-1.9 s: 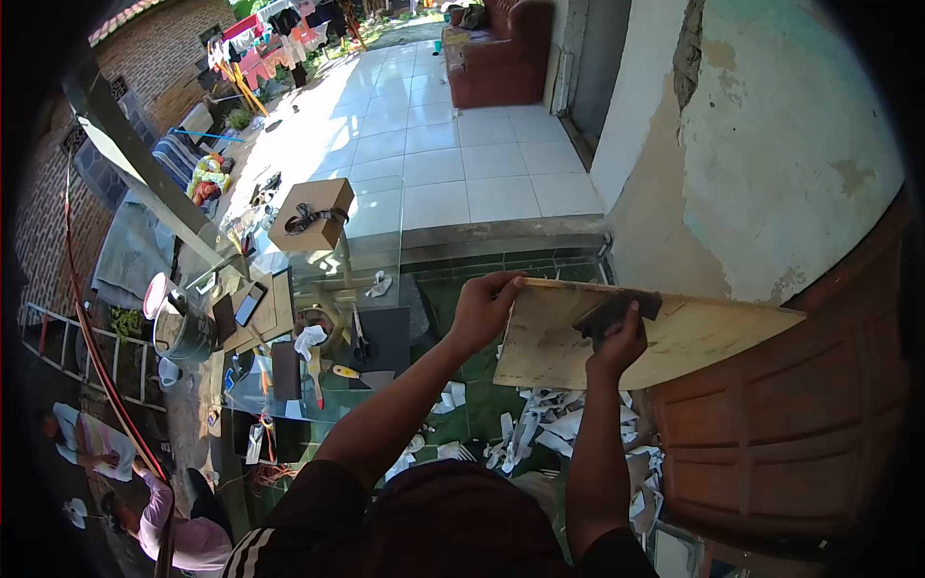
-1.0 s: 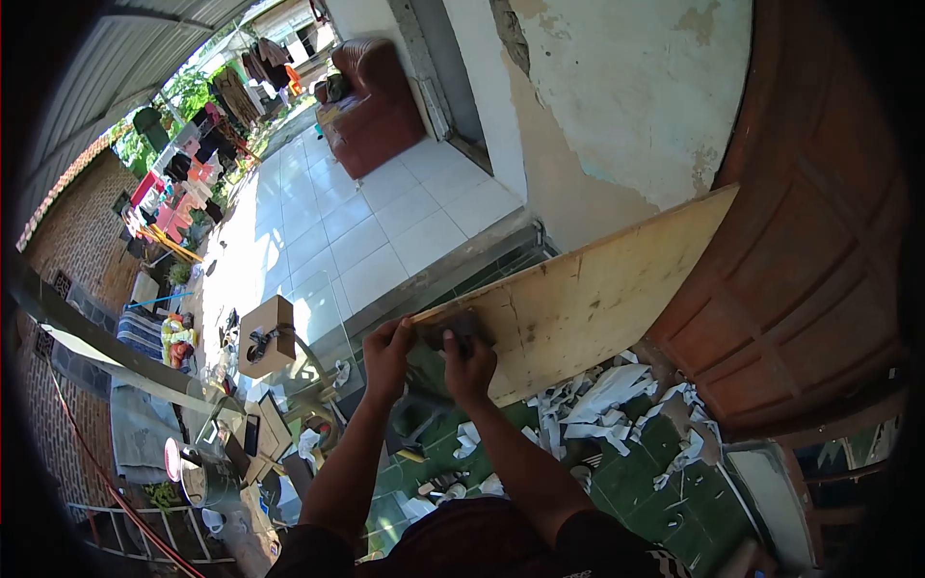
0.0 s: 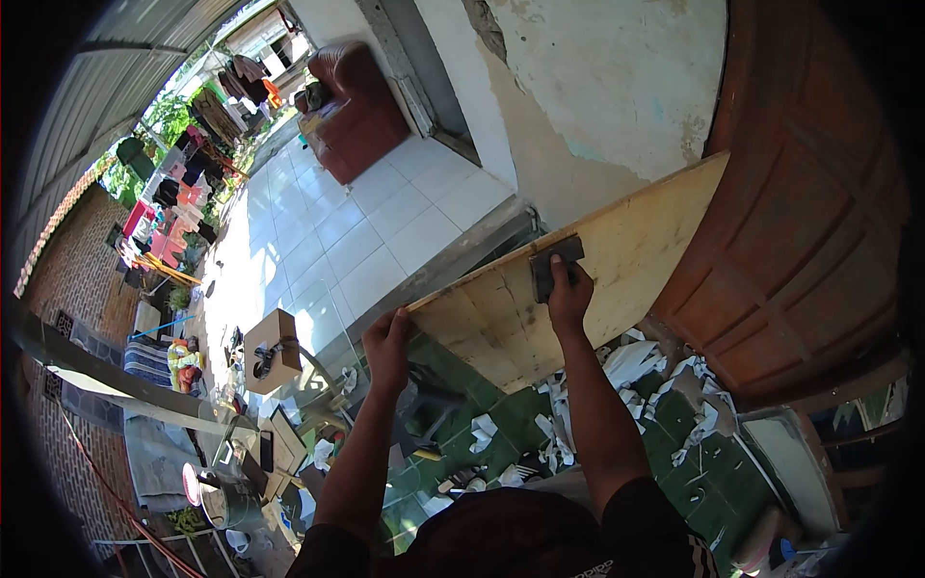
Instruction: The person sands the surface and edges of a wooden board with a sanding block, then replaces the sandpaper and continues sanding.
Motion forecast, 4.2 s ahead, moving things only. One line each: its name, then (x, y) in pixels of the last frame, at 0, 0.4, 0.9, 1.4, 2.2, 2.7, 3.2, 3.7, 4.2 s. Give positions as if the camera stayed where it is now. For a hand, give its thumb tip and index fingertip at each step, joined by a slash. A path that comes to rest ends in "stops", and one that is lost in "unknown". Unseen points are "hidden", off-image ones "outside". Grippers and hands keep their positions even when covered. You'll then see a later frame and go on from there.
dark sanding block: (556, 266) (555, 263) (472, 309) (484, 313) (528, 343) (573, 337) (603, 312) (633, 281) (629, 243)
left hand: (402, 310)/(409, 309) (399, 303)/(407, 302) (399, 310)/(406, 308) (398, 309)/(404, 306) (425, 342)/(411, 328) (580, 378)/(564, 324) (611, 335)/(598, 304) (642, 298)/(636, 286) (640, 252)/(639, 241)
right hand: (554, 257)/(552, 258) (554, 252)/(552, 255) (474, 302)/(479, 299) (485, 303)/(484, 306) (531, 334)/(526, 347) (573, 339)/(564, 346) (612, 321)/(600, 321) (670, 166)/(672, 159) (664, 181)/(673, 175)

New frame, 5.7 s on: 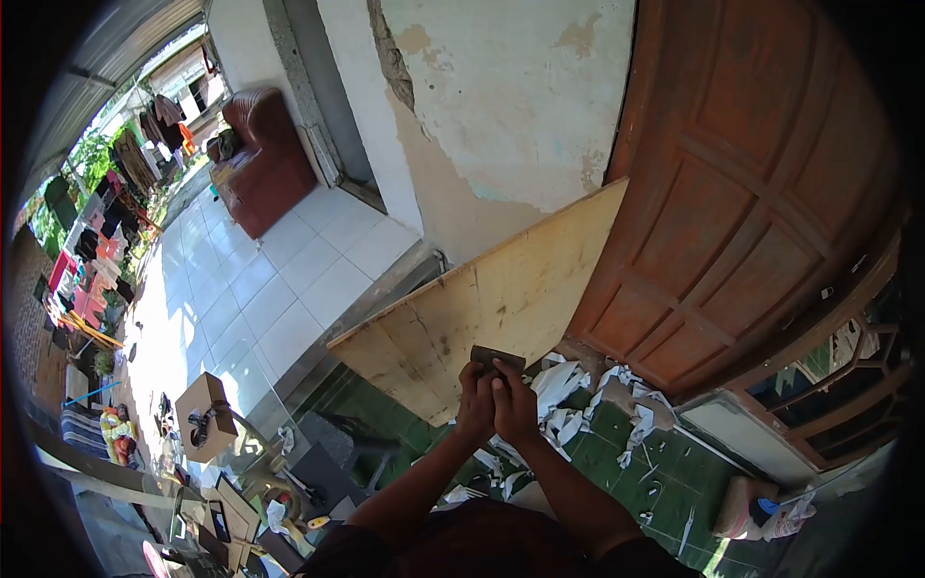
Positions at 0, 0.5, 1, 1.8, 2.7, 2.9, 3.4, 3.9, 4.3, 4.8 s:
plywood board: (491, 306) (491, 306) (499, 304) (480, 285) (491, 227) (488, 220) (481, 208) (488, 215) stops
dark sanding block: (497, 364) (524, 340) (438, 318) (480, 252) (501, 196) (585, 190) (570, 176) (581, 193) (528, 179) (516, 179)
left hand: (509, 397)/(496, 368) (352, 330)/(340, 313) (350, 332)/(354, 330) (337, 283)/(341, 287) (354, 169)/(352, 182) (362, 158)/(360, 170) (380, 141)/(376, 150) stops
right hand: (494, 383)/(497, 361) (519, 354)/(526, 326) (433, 318)/(449, 305) (480, 252)/(492, 242) (495, 198)/(506, 195) (596, 186)/(606, 189) (578, 170)/(588, 173) (587, 188)/(596, 192) (531, 177)/(542, 180) (509, 179)/(520, 176)

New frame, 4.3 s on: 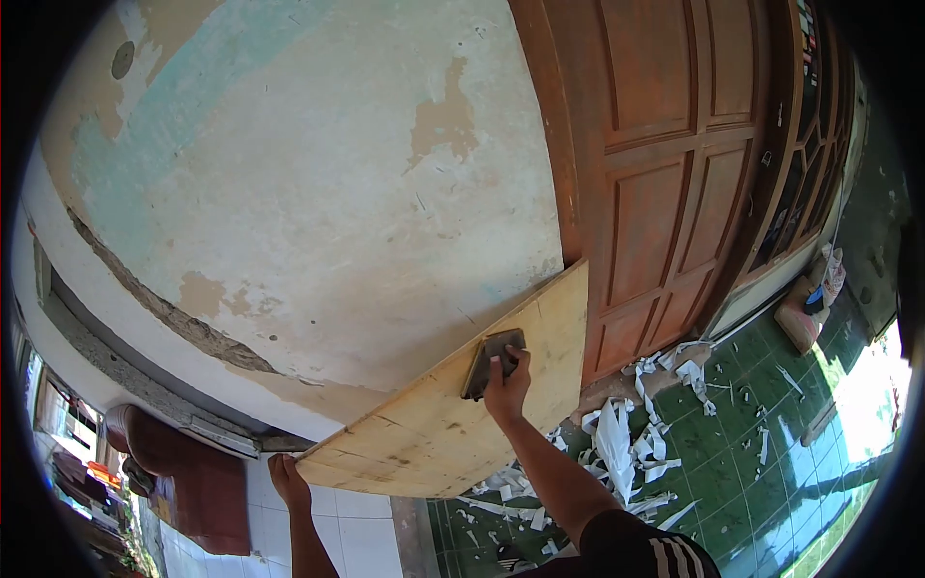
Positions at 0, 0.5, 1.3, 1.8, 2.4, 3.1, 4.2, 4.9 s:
plywood board: (465, 409) (460, 409) (448, 418) (448, 420) (442, 423) stops
dark sanding block: (494, 361) (480, 373) (479, 401) (464, 390) (455, 419) (482, 505) (385, 450) (396, 444)
left hand: (283, 455)/(290, 460) (282, 457)/(289, 458) (285, 465)/(288, 464) (282, 463)/(292, 465) (283, 461)/(290, 462) (289, 473)/(282, 461) (418, 448)/(379, 437) (407, 439)/(389, 438)
right hand: (496, 358)/(508, 348) (473, 380)/(482, 367) (477, 408)/(482, 397) (465, 395)/(471, 383) (453, 428)/(456, 418) (474, 501)/(480, 488) (398, 470)/(390, 443) (567, 532)/(564, 521)

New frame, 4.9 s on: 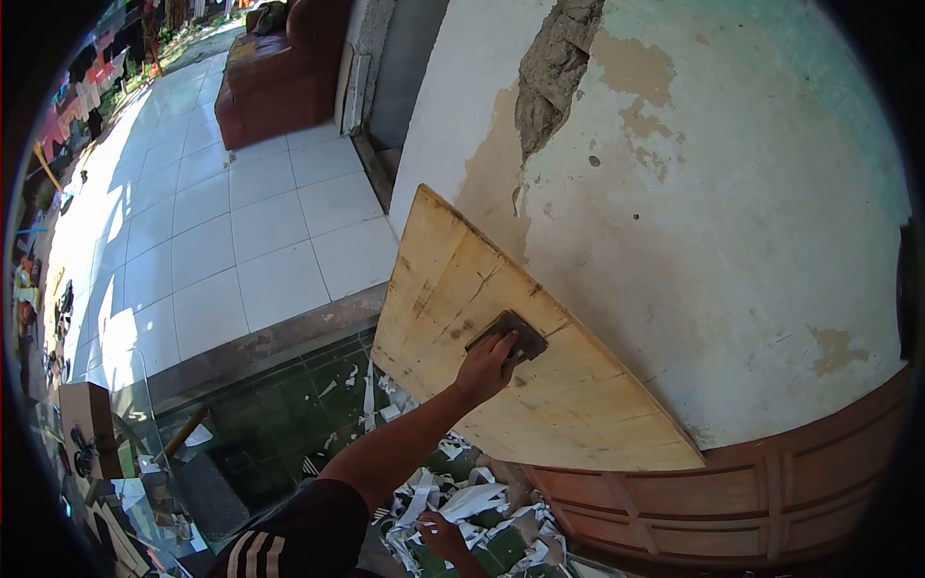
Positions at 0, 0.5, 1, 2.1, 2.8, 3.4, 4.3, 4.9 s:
dark sanding block: (509, 340) (529, 324) (506, 342) (505, 354) (492, 353) (483, 357) (464, 313) (447, 240)
left hand: (518, 352)/(515, 331) (532, 338)/(532, 316) (503, 368)/(501, 339) (500, 347)/(492, 351) (491, 350)/(480, 346) (476, 383)/(482, 343) (463, 326)/(460, 304) (446, 254)/(437, 231)
right hand: (416, 526)/(422, 516) (425, 487)/(431, 478) (506, 370)/(503, 359) (517, 349)/(492, 350) (500, 350)/(482, 346) (501, 360)/(488, 354) (419, 551)/(423, 548) (405, 544)/(407, 543)

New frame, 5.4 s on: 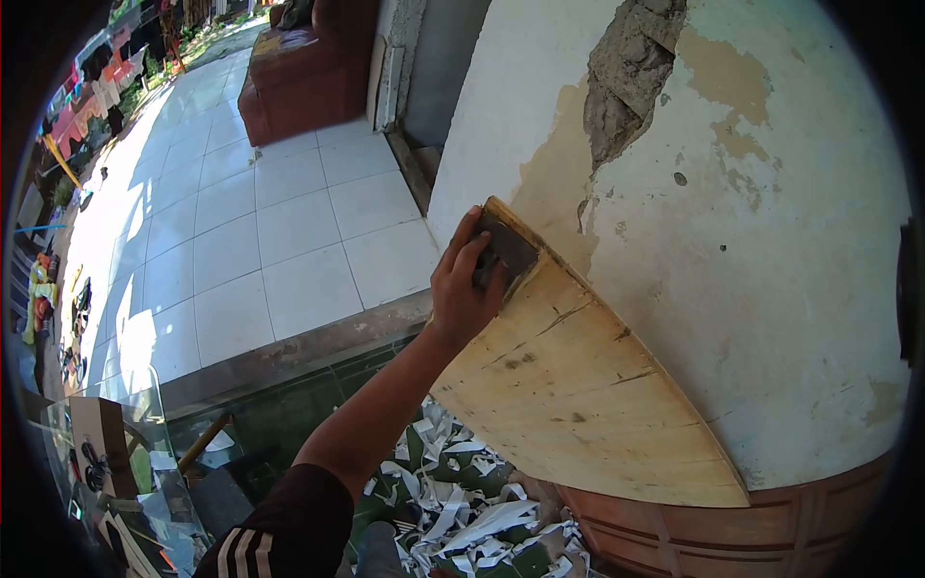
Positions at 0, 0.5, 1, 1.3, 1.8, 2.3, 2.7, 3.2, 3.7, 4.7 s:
dark sanding block: (500, 254) (585, 313) (572, 310) (586, 315) (593, 313) (621, 355) (663, 406) (692, 461) (705, 476) (676, 488)
left hand: (497, 261)/(487, 233) (575, 327)/(574, 302) (572, 323)/(569, 299) (586, 329)/(587, 305) (588, 333)/(599, 304) (619, 362)/(632, 337) (662, 423)/(675, 398) (688, 473)/(704, 458) (705, 496)/(719, 484) (672, 512)/(683, 506)
right hand: (429, 567)/(432, 567) (426, 559)/(428, 560) (422, 559)/(422, 564) (420, 569)/(419, 576) (403, 575)/(402, 576) (415, 574)/(414, 573) outside/(452, 577) outside outside outside

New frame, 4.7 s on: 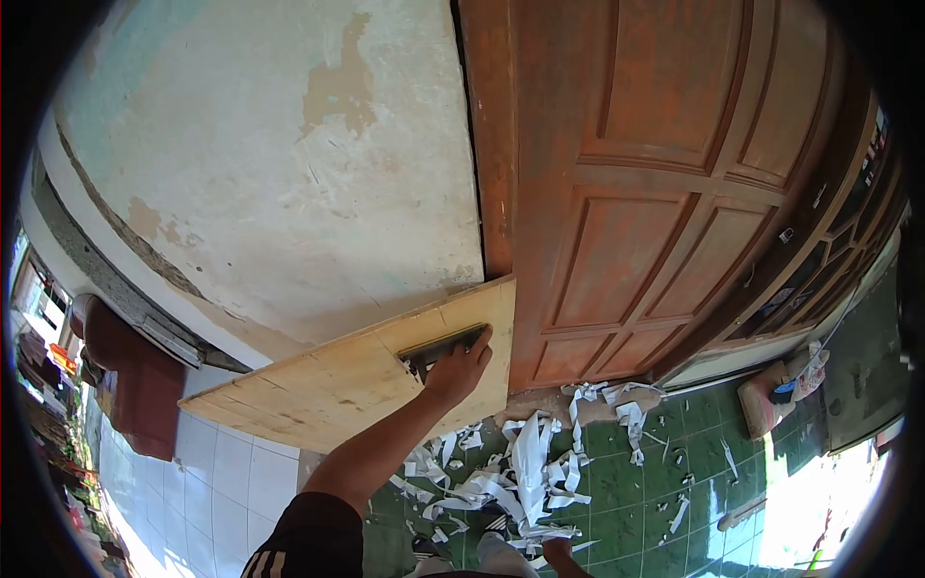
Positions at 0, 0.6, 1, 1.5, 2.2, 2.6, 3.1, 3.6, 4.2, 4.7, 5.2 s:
dark sanding block: (441, 354) (422, 391) (397, 437) (362, 459) (347, 479) (374, 521) (359, 554) (364, 560) (377, 556) (414, 541) (407, 538)
sandpaper sheet: hidden hidden (407, 442) (370, 445) (341, 485) (362, 517) (341, 555) (343, 553) (372, 543) (362, 511) (357, 524)
left hand: (474, 364)/(479, 350) (454, 397)/(457, 384) (395, 421)/(392, 405) (348, 444)/(328, 423) (318, 481)/(320, 458) (362, 542)/(345, 512) (331, 537)/(325, 508) (317, 550)/(316, 514) (379, 577)/(376, 537) (338, 536)/(347, 519) (333, 537)/(333, 520)
right hand: (540, 548)/(543, 548) (535, 553)/(539, 555) (420, 470)/(425, 451) (369, 488)/(373, 469) (367, 499)/(379, 482) (393, 506)/(420, 482) (375, 553)/(386, 540) (373, 568)/(373, 559) (395, 543)/(389, 549) (413, 537)/(421, 539) (385, 550)/(404, 537)

